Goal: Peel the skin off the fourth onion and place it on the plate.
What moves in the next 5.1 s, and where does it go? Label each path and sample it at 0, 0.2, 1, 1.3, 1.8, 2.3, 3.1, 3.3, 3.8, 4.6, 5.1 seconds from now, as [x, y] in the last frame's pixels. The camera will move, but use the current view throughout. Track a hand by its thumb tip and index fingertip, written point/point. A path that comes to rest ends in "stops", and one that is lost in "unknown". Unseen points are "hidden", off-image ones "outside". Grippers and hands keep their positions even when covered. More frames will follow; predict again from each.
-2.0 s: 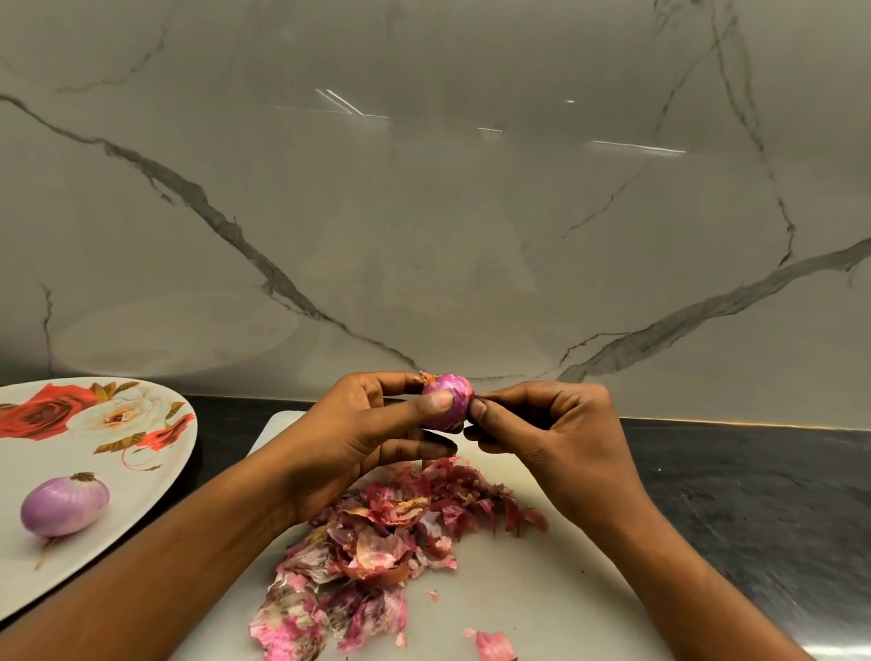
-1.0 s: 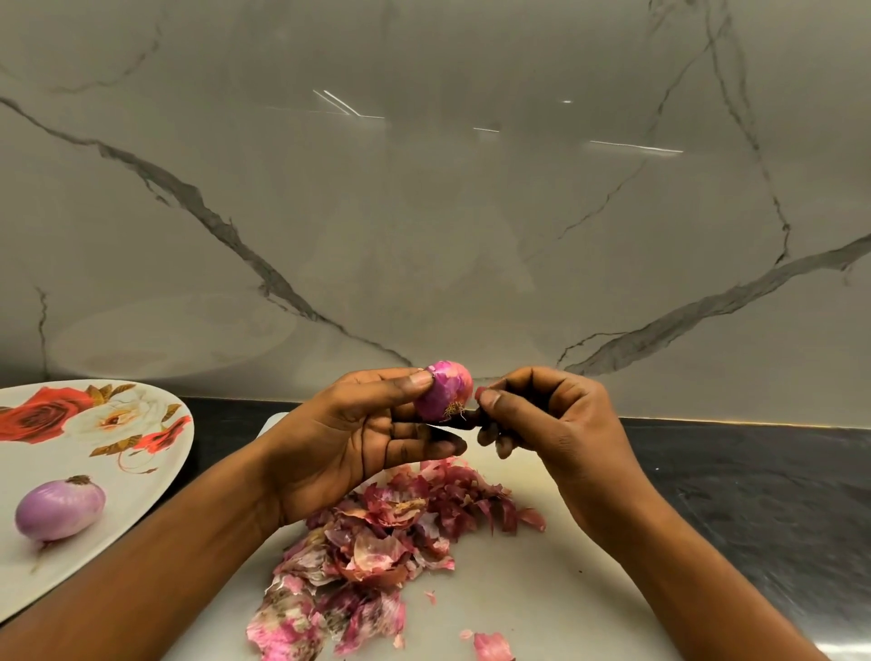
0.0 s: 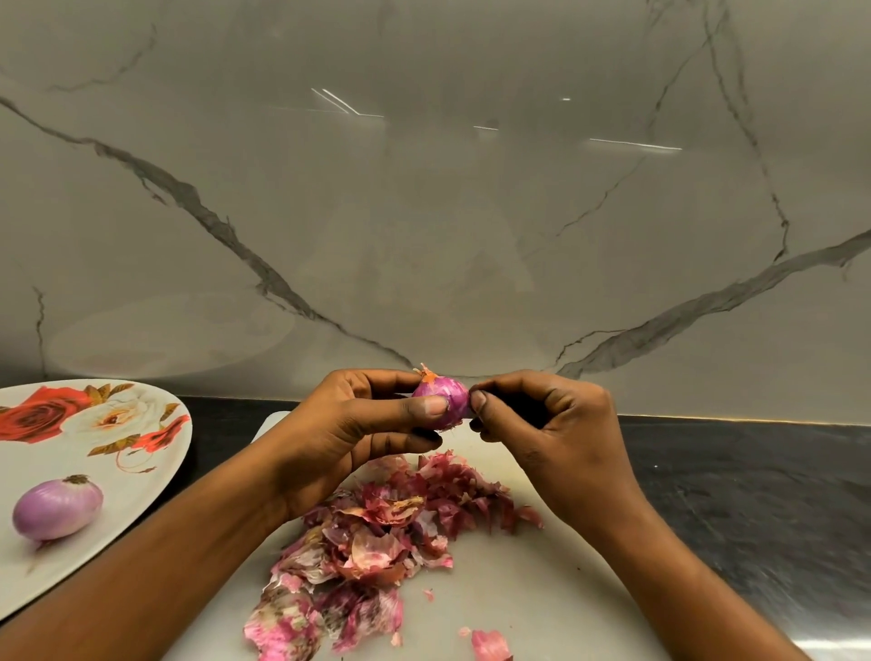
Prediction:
left hand: [440, 412]/[450, 390] [434, 414]/[452, 388] [432, 447]/[450, 392] [431, 450]/[448, 392] [430, 434]/[443, 378] [436, 424]/[443, 381] [414, 380]/[439, 392] [424, 389]/[445, 396] [434, 405]/[438, 395] [440, 399]/[455, 403] [437, 414]/[456, 401]
right hand: [483, 403]/[476, 389] [488, 401]/[483, 392] [478, 411]/[471, 395] [479, 419]/[471, 396] [474, 413]/[467, 389] [475, 414]/[470, 410] [477, 417]/[475, 407] [471, 415]/[471, 411] [468, 421]/[463, 413] [457, 424]/[464, 390] [470, 422]/[459, 389]

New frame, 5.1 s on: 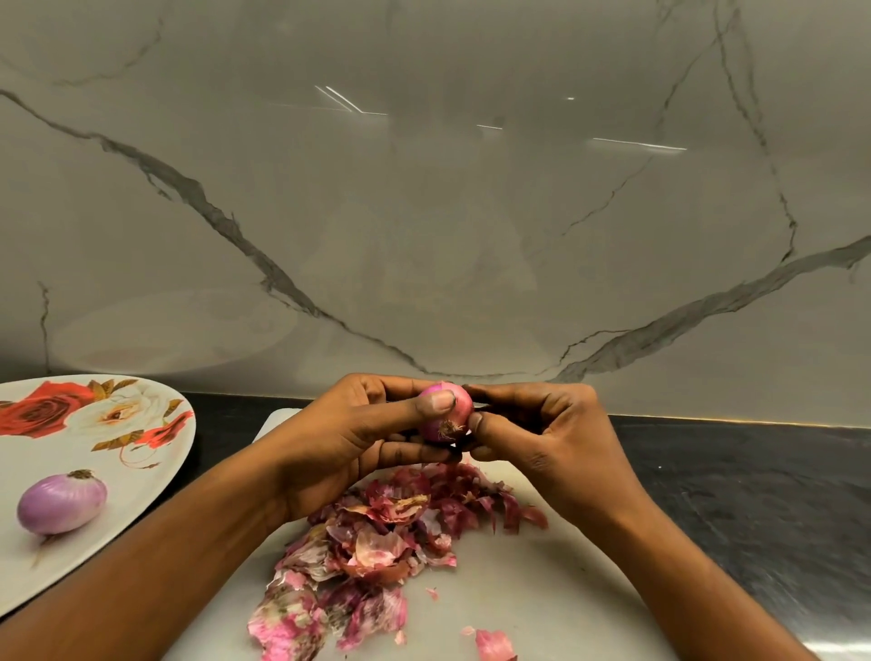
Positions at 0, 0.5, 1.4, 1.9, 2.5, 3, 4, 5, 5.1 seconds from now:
left hand: [442, 413]/[460, 400] [444, 418]/[464, 387] [443, 426]/[466, 395] [441, 423]/[461, 394] [445, 425]/[466, 399] [437, 411]/[454, 388] [442, 420]/[458, 399] [440, 430]/[457, 389] [440, 433]/[458, 394]

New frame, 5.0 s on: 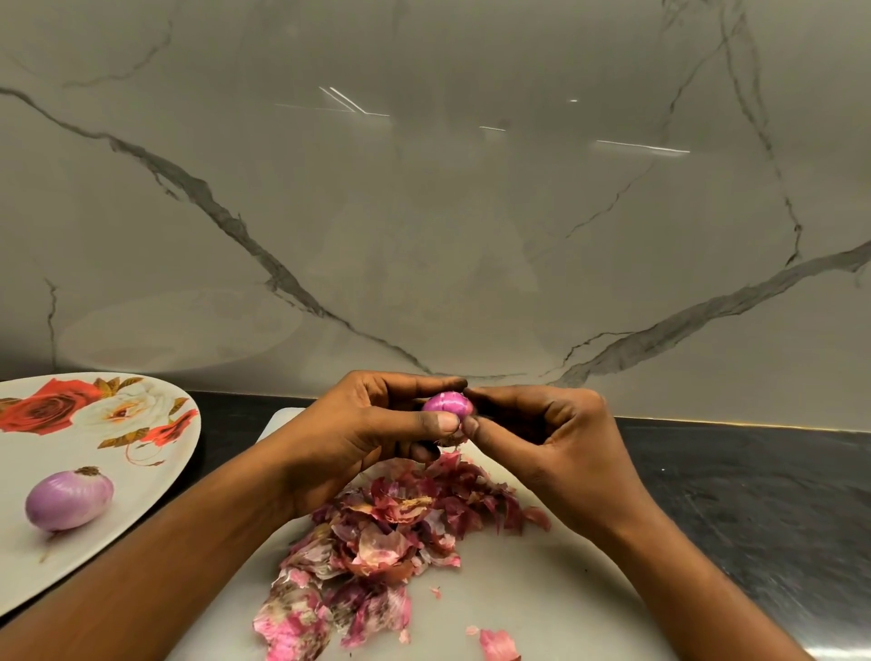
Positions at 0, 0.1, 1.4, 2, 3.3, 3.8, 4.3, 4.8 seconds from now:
small red onion: [448, 416] [448, 418] [445, 412] [444, 410] [442, 422] [438, 426] stops
left hand: [444, 431]/[461, 390] [444, 433]/[462, 394] [432, 441]/[453, 380] [432, 439]/[456, 370] [425, 445]/[467, 389] [420, 450]/[467, 392] stops
right hand: [474, 427]/[467, 387] [477, 430]/[467, 390] [459, 444]/[456, 378] [493, 408]/[484, 396] [454, 457]/[470, 428] [457, 460]/[470, 431] [457, 458]/[463, 442] [465, 438]/[457, 407]

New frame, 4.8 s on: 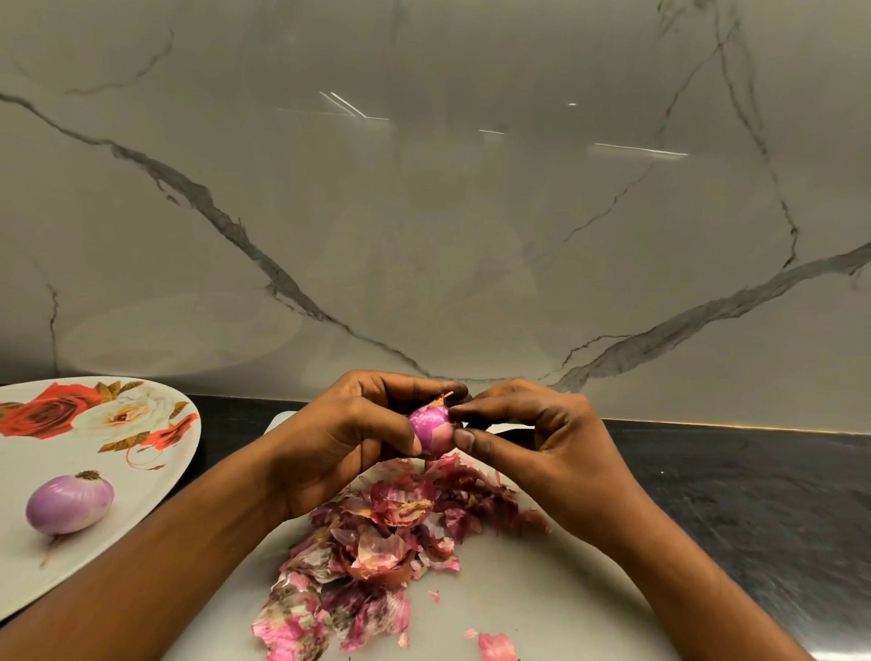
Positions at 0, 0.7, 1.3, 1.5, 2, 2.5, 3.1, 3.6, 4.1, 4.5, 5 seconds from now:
small red onion: [431, 429] [428, 404] [417, 391] [430, 403] [441, 411] [443, 407] [431, 396] [440, 403] stops
left hand: [417, 451]/[464, 397] [419, 421]/[447, 377] [398, 373]/[434, 372] [421, 385]/[449, 384] [440, 392]/[464, 393] [438, 393]/[464, 393] [419, 376]/[446, 385] [427, 390]/[466, 388] [433, 396]/[460, 374] [430, 397]/[461, 372] [427, 387]/[455, 368]
right hand: [464, 441]/[456, 410] [467, 438]/[463, 428] [476, 438]/[475, 451] [474, 424]/[472, 410] [469, 435]/[465, 391] [470, 430]/[468, 384] [482, 419]/[472, 403] [479, 424]/[475, 391] [479, 424]/[476, 397] [480, 420]/[477, 388] [481, 416]/[473, 396]

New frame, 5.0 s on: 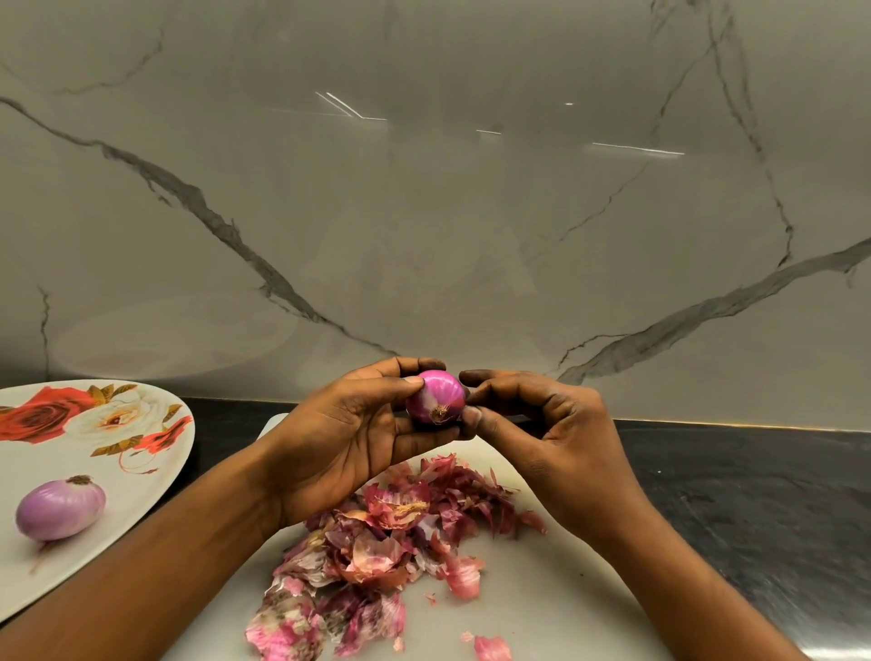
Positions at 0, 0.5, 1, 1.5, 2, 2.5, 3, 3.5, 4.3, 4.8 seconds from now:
small red onion: [437, 398] [438, 395] [433, 392] [421, 389] [430, 411] [450, 387] [428, 353] [40, 494] [4, 535] [2, 530]
left hand: [422, 388]/[450, 368] [422, 379]/[445, 372] [419, 374]/[446, 376] [407, 351]/[429, 385] [415, 353]/[440, 410] [438, 396]/[447, 367] [395, 368]/[414, 316] outside outside outside
right hand: [476, 417]/[469, 397] [473, 422]/[478, 370] [483, 409]/[473, 394] [480, 419]/[481, 411] [452, 443]/[445, 382] [475, 406]/[461, 376] [455, 377]/[441, 334] [38, 519]/[47, 463] outside/[14, 495] outside/[26, 493]

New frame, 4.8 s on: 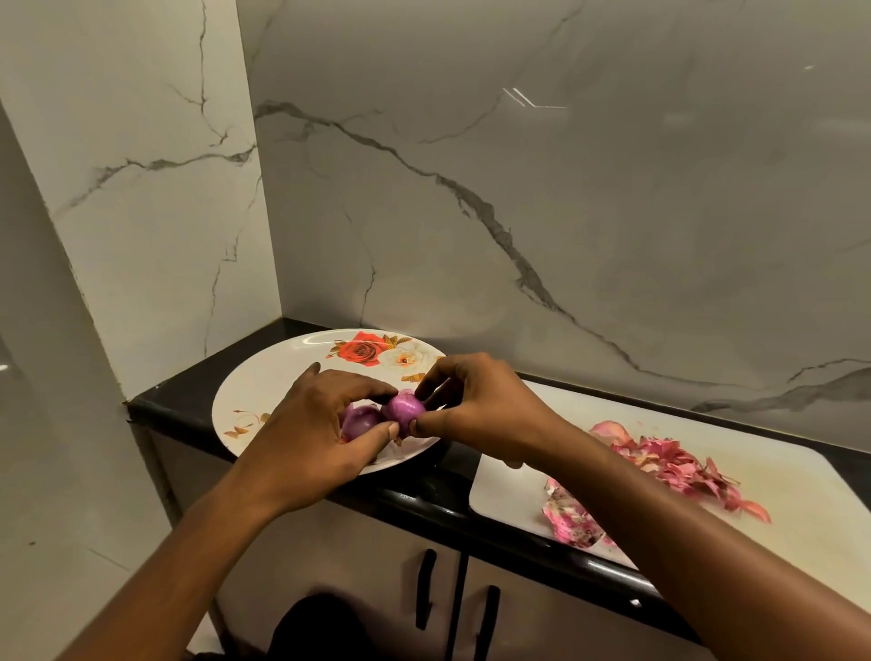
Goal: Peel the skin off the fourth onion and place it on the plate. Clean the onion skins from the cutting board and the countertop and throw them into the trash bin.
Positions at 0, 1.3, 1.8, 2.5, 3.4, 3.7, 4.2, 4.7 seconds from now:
white cutting board: [660, 493] [660, 493] [660, 493] [681, 470] [699, 428] [695, 408] [699, 380] [709, 367]
pile of pink onion skins: [634, 482] [634, 482] [634, 482] [634, 482] [646, 444] [648, 429] [656, 407] [673, 456]
left hand: [399, 428]/[397, 383] [431, 437]/[429, 390] [543, 455]/[543, 425] [533, 442]/[502, 419] [519, 401]/[513, 396] [520, 384]/[508, 372] [530, 362]/[514, 350] [543, 360]/[522, 338]
right hand: [410, 424]/[416, 394] [548, 410]/[542, 387] [725, 458]/[713, 434] [838, 543]/outside outside outside outside outside

